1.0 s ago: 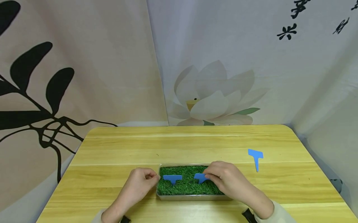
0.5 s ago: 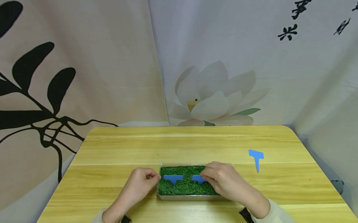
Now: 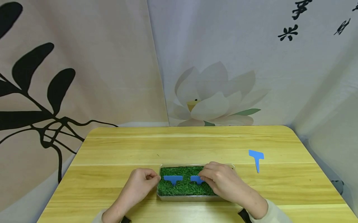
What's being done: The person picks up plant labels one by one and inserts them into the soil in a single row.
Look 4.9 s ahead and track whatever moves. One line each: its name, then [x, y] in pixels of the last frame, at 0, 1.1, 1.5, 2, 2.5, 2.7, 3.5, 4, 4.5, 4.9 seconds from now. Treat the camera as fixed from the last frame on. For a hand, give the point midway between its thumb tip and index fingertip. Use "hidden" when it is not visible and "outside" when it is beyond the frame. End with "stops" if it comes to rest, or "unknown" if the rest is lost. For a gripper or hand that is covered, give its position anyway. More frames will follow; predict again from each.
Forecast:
right hand: [198, 179] [201, 174] [212, 157] [227, 142] [241, 141] [244, 145] [251, 154] stops

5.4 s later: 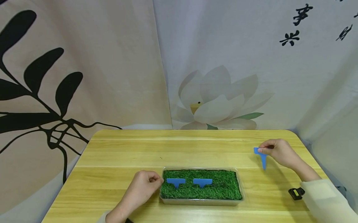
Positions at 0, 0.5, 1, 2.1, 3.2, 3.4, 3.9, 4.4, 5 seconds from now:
blue T-shaped plant label: [263, 155] [261, 150] [257, 147] [246, 156] [231, 173] [230, 174] [228, 176] [226, 179] [224, 182]
right hand: [255, 151] [256, 146] [255, 144] [248, 154] [231, 170] [229, 171] [228, 174] [225, 177] [223, 181]

